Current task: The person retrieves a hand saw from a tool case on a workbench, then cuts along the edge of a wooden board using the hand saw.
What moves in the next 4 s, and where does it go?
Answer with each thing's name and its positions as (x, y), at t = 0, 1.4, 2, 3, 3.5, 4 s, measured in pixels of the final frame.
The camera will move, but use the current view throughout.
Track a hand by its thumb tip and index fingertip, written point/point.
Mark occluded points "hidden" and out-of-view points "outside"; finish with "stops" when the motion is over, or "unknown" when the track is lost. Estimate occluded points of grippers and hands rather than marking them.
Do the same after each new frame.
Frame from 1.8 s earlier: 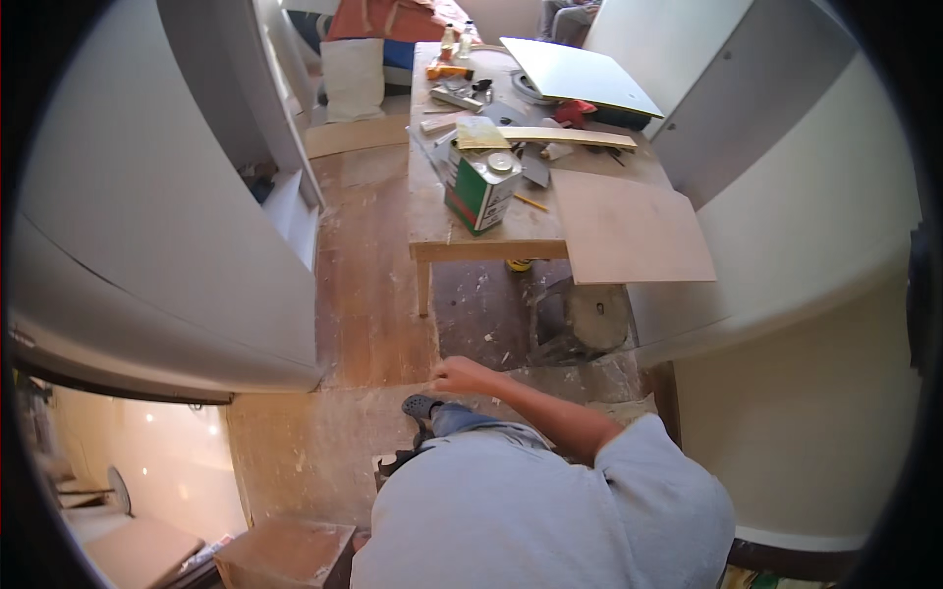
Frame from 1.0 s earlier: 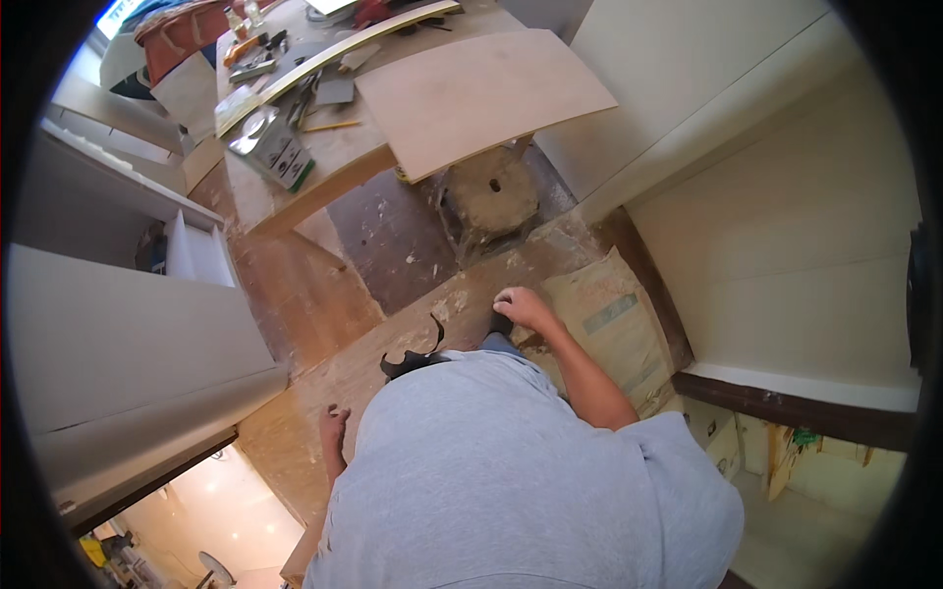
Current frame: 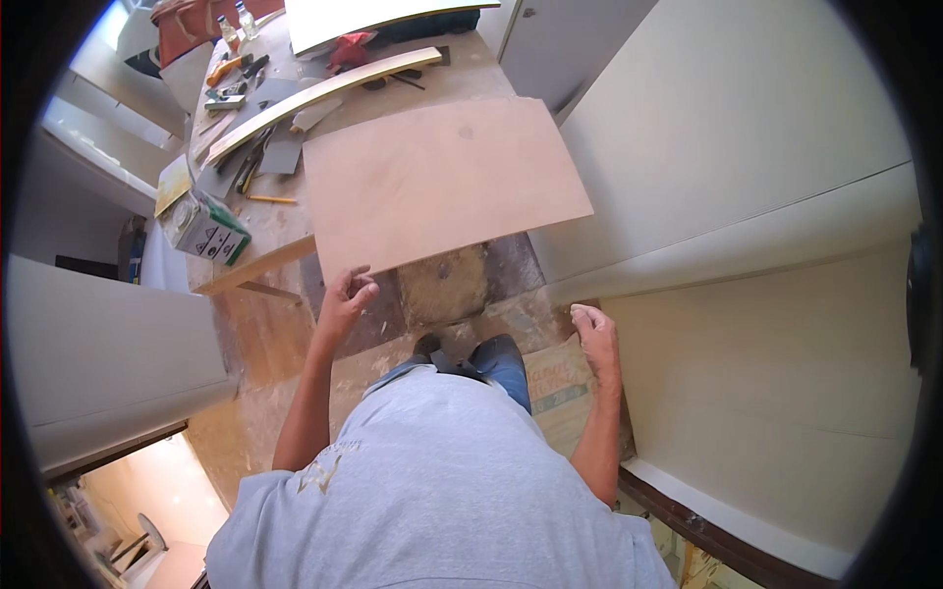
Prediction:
white laminated panel: (376, 15) (376, 15) (389, 1) outside stops
left hand: (373, 282)/(367, 264) (401, 271)/(360, 255) (415, 189)/(372, 169) (398, 2)/outside outside outside
right hand: (577, 308)/(574, 304) (509, 15)/(501, 36) outside/(467, 12) outside/(475, 2) (443, 28)/(441, 18) (439, 30)/(440, 20)

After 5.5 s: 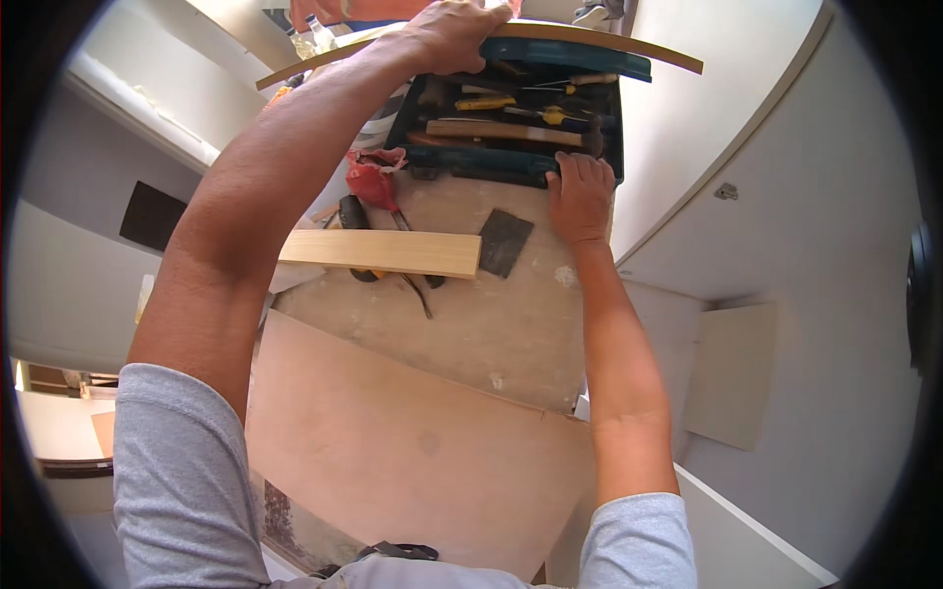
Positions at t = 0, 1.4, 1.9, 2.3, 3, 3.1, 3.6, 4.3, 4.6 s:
hand saw with orange wooden handle: (457, 144) (457, 144) (451, 146) (455, 144) (484, 141) (472, 173) (496, 380) (449, 509) (308, 560)
white laminated panel: (483, 28) (473, 30) (466, 34) (465, 36) (469, 33) (471, 31) (489, 57) (443, 112) (443, 112)
teal tool case with hinged lid: (513, 115) (509, 119) (508, 126) (509, 126) (510, 122) (515, 118) (530, 145) (477, 215) (477, 215)
left hand: (481, 56)/(501, 19) (481, 60)/(506, 27) (484, 63)/(507, 30) (486, 66)/(508, 32) (483, 62)/(508, 27) (483, 67)/(508, 31) (484, 97)/(505, 64) (423, 506)/(460, 406) (358, 547)/(378, 519)
right hand: (551, 172)/(559, 150) (490, 120)/(499, 122) (483, 132)/(491, 130) (483, 128)/(489, 124) (471, 115)/(483, 117) (461, 155)/(471, 159) (509, 349)/(534, 380) (477, 486)/(506, 504) (336, 570)/(344, 562)

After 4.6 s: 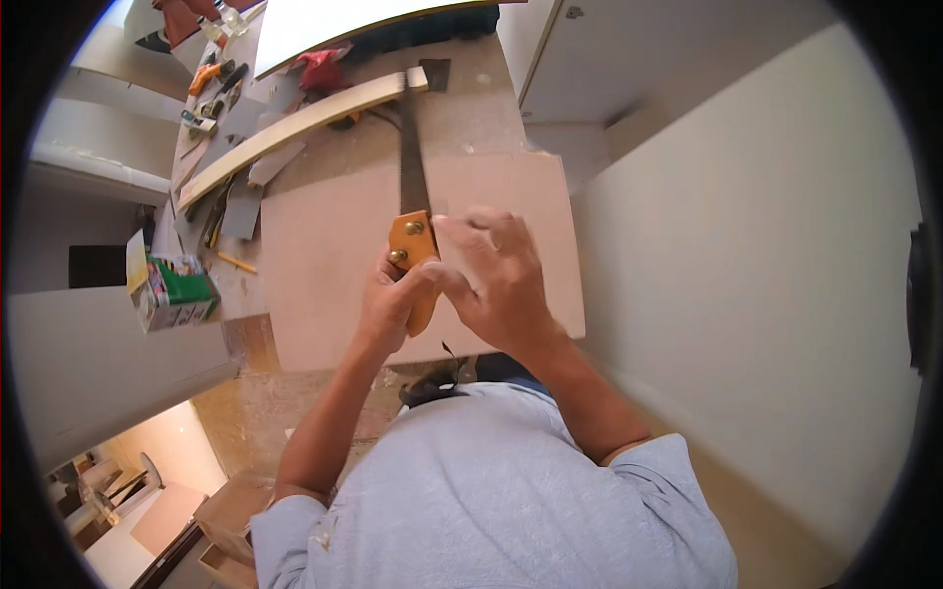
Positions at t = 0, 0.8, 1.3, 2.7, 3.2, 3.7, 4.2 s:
hand saw with orange wooden handle: (414, 214) (612, 234) (582, 190) (577, 194) (579, 198) (588, 214) (577, 188)
left hand: (437, 257)/(438, 243) (538, 166)/(529, 152) (543, 156)/(520, 158) (546, 157)/(523, 158) (546, 157)/(522, 159) (548, 156)/(524, 158) (540, 150)/(527, 154)
right hand: (433, 270)/(439, 233) (614, 273)/(621, 250) (589, 218)/(594, 204) (583, 226)/(588, 215) (583, 227)/(590, 222) (593, 240)/(600, 239) (585, 214)/(592, 217)

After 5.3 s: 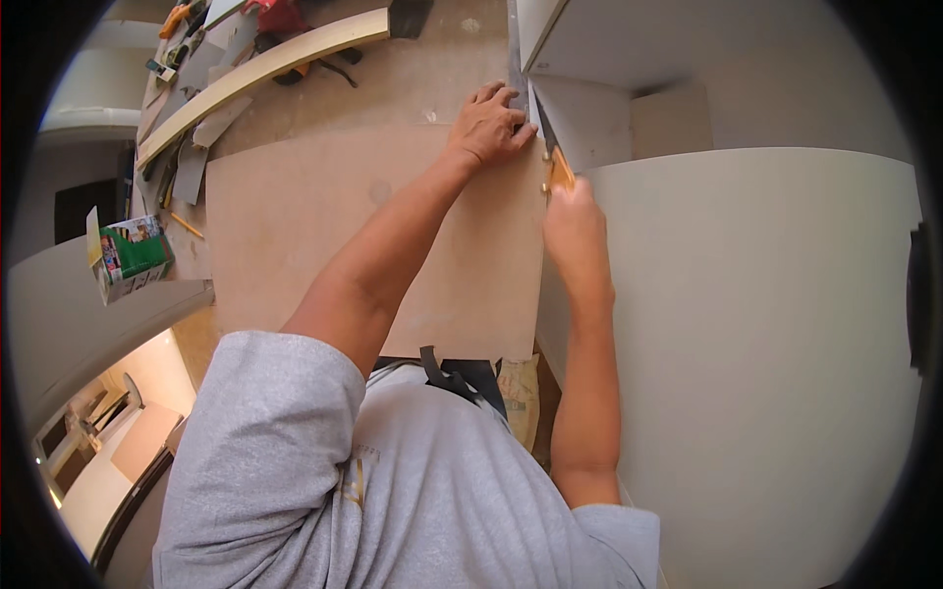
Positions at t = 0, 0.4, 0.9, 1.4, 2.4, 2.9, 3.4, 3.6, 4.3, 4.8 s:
hand saw with orange wooden handle: (557, 158) (554, 149) (561, 192) (567, 240) (565, 226) (560, 176) (553, 149) (568, 260) (562, 213) (567, 253)
right hand: (558, 194)/(570, 201) (559, 178)/(568, 185) (567, 230)/(576, 230) (568, 266)/(576, 267) (566, 261)/(576, 263) (564, 209)/(573, 210) (554, 186)/(565, 191) (566, 293)/(576, 291) (562, 242)/(572, 246) (570, 277)/(578, 280)

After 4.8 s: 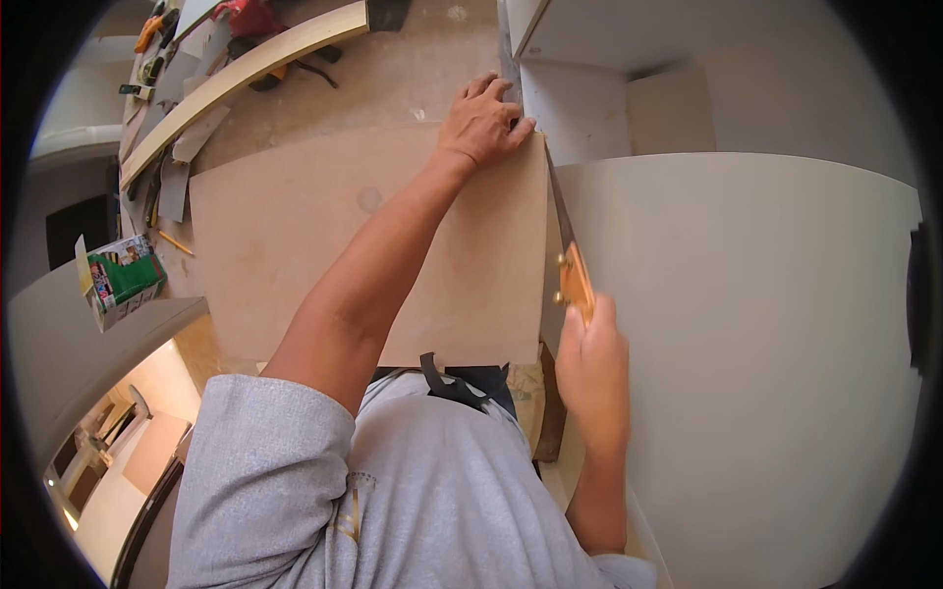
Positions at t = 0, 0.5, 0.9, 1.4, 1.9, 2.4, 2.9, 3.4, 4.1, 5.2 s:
hand saw with orange wooden handle: (570, 258) (574, 264) (555, 155) (549, 138) (548, 140) (554, 157) (569, 218) (561, 164) (578, 258) (570, 246)
right hand: (574, 285)/(583, 286) (576, 301)/(586, 301) (557, 188)/(567, 197) (554, 168)/(565, 175) (553, 178)/(563, 185) (555, 206)/(565, 208) (580, 270)/(593, 250) (570, 211)/(582, 202) (584, 306)/(594, 292) (575, 289)/(586, 283)

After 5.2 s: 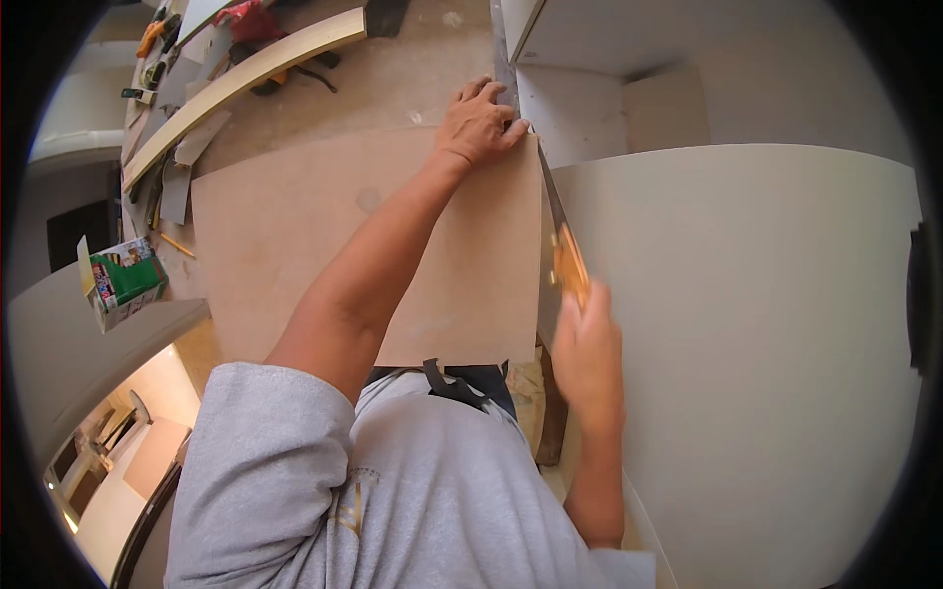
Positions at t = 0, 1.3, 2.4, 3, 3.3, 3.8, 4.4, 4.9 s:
hand saw with orange wooden handle: (564, 243) (557, 244) (561, 251) (549, 184) (560, 214) (553, 170) (554, 198) (546, 156)
right hand: (570, 284)/(581, 279) (558, 283)/(568, 275) (559, 291)/(570, 293) (553, 231)/(565, 229) (560, 263)/(572, 258) (557, 215)/(568, 216) (557, 245)/(567, 244) (552, 195)/(563, 202)

